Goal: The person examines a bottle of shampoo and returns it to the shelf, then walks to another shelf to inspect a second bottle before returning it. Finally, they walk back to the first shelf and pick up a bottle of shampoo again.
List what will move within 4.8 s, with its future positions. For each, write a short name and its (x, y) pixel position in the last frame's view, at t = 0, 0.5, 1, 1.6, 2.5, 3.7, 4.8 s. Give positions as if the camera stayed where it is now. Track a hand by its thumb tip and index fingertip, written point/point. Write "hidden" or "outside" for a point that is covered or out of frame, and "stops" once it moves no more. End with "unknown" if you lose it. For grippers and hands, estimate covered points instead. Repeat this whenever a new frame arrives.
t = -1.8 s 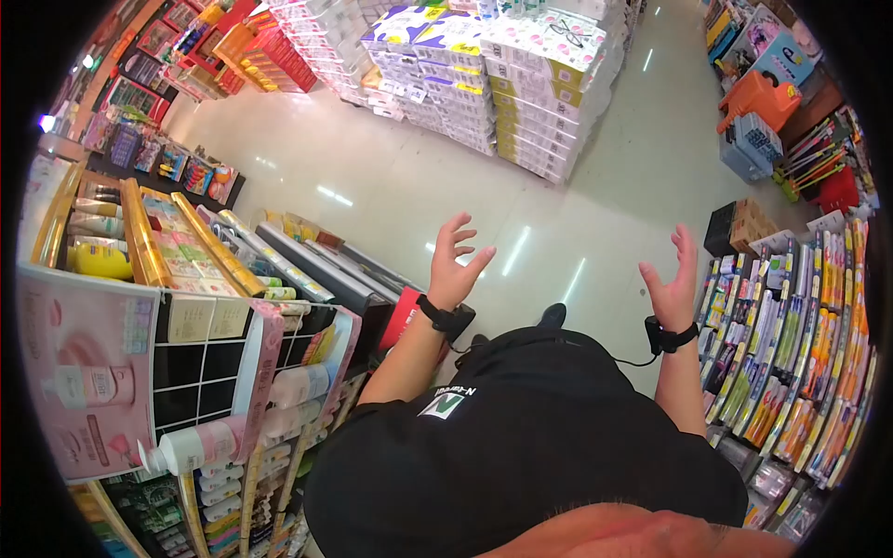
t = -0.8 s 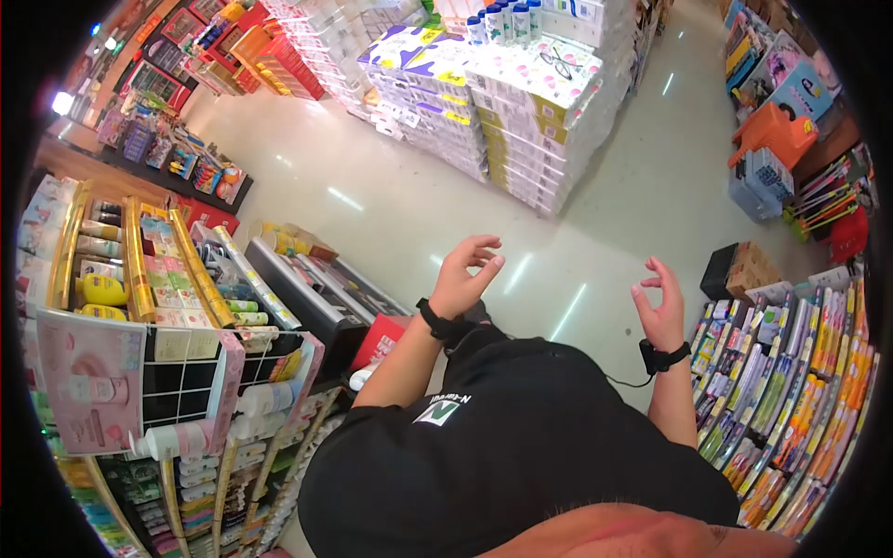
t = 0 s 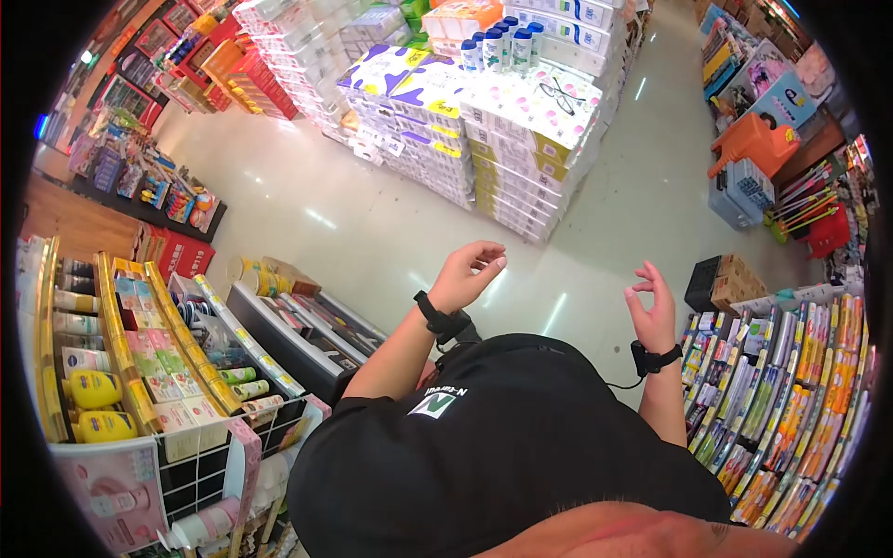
left hand: (503, 261)/(503, 250) (438, 230)/(440, 221) (426, 216)/(428, 211) (454, 180)/(454, 177) (541, 141)/(538, 138) (502, 114)/(501, 113) (504, 68)/(512, 76)
right hand: (631, 294)/(645, 262) (574, 245)/(581, 217) (551, 218)/(553, 197) (566, 178)/(567, 162) (624, 153)/(625, 140) (567, 87)/(568, 77) (517, 39)/(524, 28)

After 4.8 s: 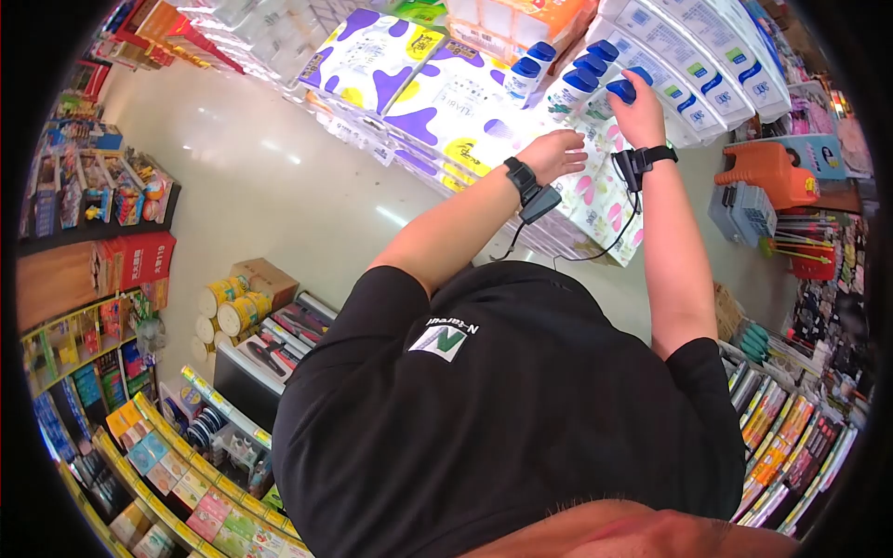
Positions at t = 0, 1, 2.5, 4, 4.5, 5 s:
white shampoo bottle with blue cap and green mint label: (607, 102) (606, 127) (617, 269) (483, 420) (458, 463) (444, 493)
left hand: (578, 134)/(582, 138) (576, 120)/(583, 138) (586, 244)/(603, 264) (443, 413)/(466, 400) (432, 460)/(450, 447) (424, 493)/(438, 478)
right hand: (611, 91)/(624, 71) (614, 122)/(622, 99) (651, 301)/(664, 286) (505, 471)/(496, 478) (476, 501)/(465, 510) (459, 526)/(449, 533)

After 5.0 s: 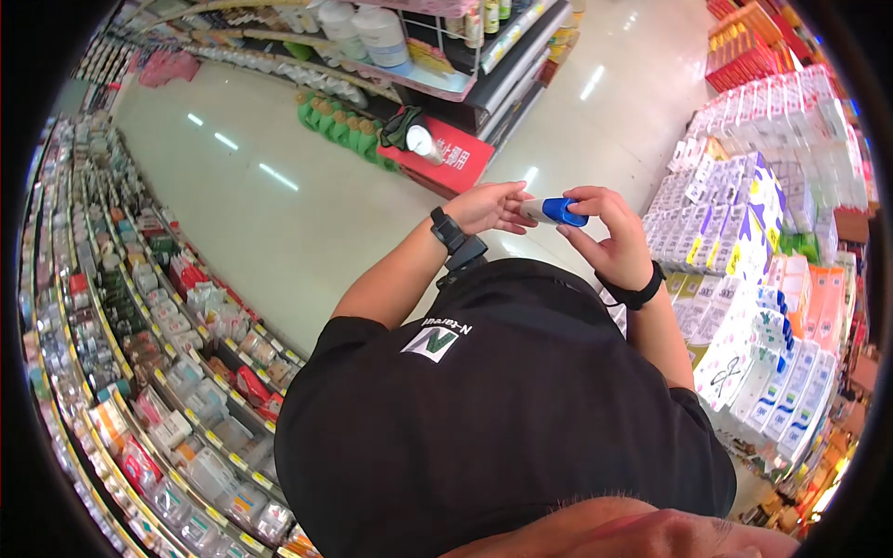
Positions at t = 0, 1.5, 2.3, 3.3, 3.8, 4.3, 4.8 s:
white shampoo bottle with blue cap and green mint label: (553, 211) (464, 188) (411, 274) (344, 342) (308, 306) (290, 255) (283, 225)
left hand: (521, 181)/(535, 205) (433, 197)/(459, 192) (394, 276)/(416, 263) (337, 335)/(354, 325) (311, 305)/(328, 289) (293, 260)/(311, 244) (285, 232)/(307, 221)
right hand: (568, 229)/(578, 210) (483, 186)/(470, 168) (419, 288)/(400, 277) (339, 364)/(320, 362) (294, 323)/(276, 319) (275, 259)/(255, 255) (265, 223)/(250, 217)

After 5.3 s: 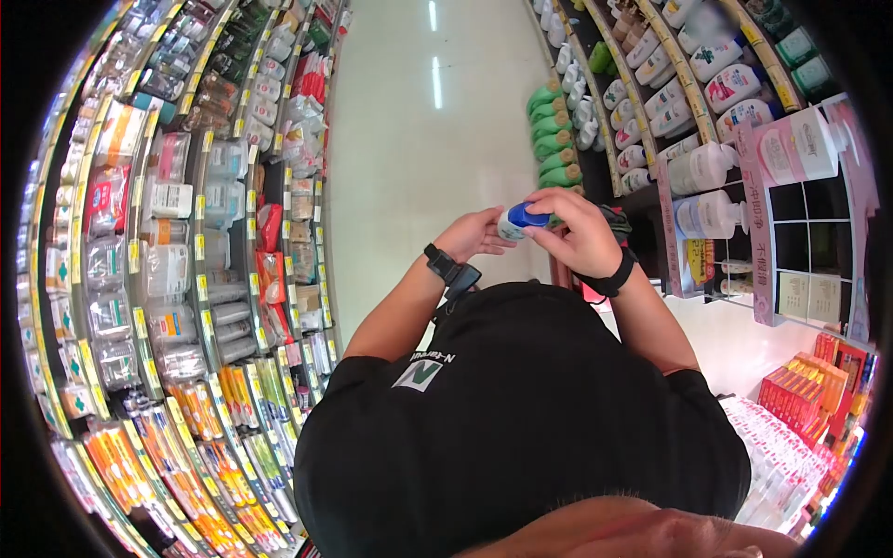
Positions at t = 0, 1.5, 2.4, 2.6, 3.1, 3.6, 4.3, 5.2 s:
white shampoo bottle with blue cap and green mint label: (519, 220) (453, 142) (537, 93) (546, 88) (538, 67) (504, 47) (466, 25) (510, 8)
left hand: (499, 209)/(517, 218) (441, 139)/(459, 155) (519, 96)/(532, 113) (526, 90)/(539, 107) (521, 75)/(531, 93) (492, 54)/(502, 73) (458, 34)/(467, 50) (498, 20)/(510, 34)
right hand: (533, 231)/(535, 210) (452, 137)/(452, 115) (550, 79)/(553, 64) (560, 74)/(564, 61) (546, 47)/(553, 38) (505, 26)/(511, 14) (463, 6)/outside outside

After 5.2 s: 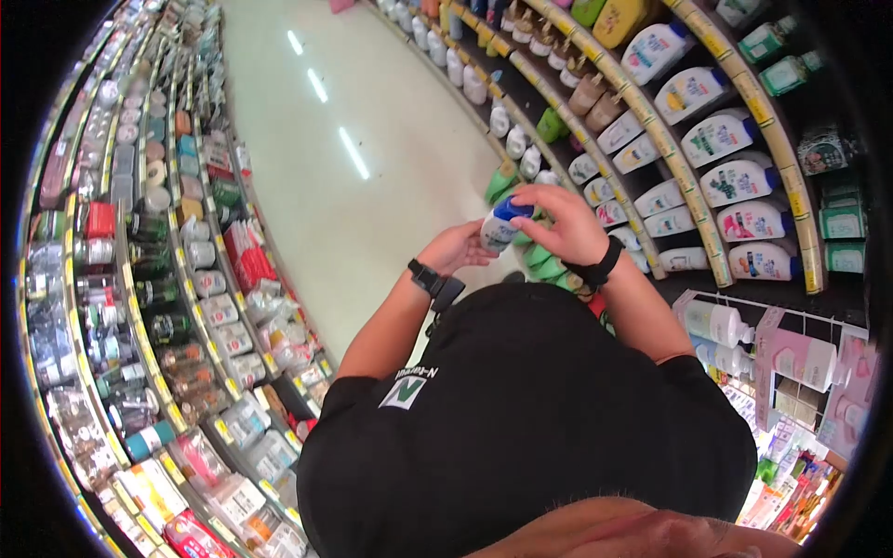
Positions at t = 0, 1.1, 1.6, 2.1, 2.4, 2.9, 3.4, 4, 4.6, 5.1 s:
white shampoo bottle with blue cap and green mint label: (504, 225) (534, 159) (518, 130) (500, 98) (503, 89) (536, 66) (596, 42) (629, 32) outside outside
left hand: (480, 221)/(499, 233) (506, 157)/(520, 173) (495, 132)/(508, 149) (477, 100)/(487, 120) (481, 91)/(491, 112) (512, 67)/(521, 91) (564, 40)/(575, 71) (597, 23)/(604, 58) outside/(642, 9) outside
right hand: (520, 224)/(520, 203) (555, 150)/(559, 132) (534, 116)/(540, 101) (513, 83)/(524, 72) (513, 71)/(524, 58) (550, 46)/(562, 36) (612, 24)/(623, 10) (646, 20)/(658, 7) outside unknown

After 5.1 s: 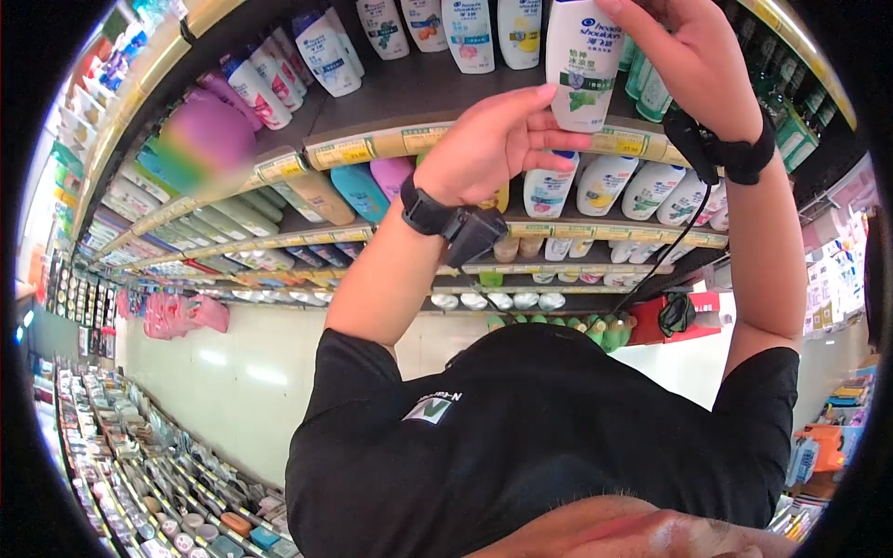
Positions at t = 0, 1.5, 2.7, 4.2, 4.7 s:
white shampoo bottle with blue cap and green mint label: (585, 59) (579, 38) (574, 32) stops
left hand: (539, 84)/(579, 98) (590, 72)/(570, 76) (580, 56)/(561, 61) (525, 208)/(530, 187) (530, 280)/(524, 267)
right hand: outside outside (597, 1)/outside (659, 235)/(660, 211) (641, 286)/(638, 276)

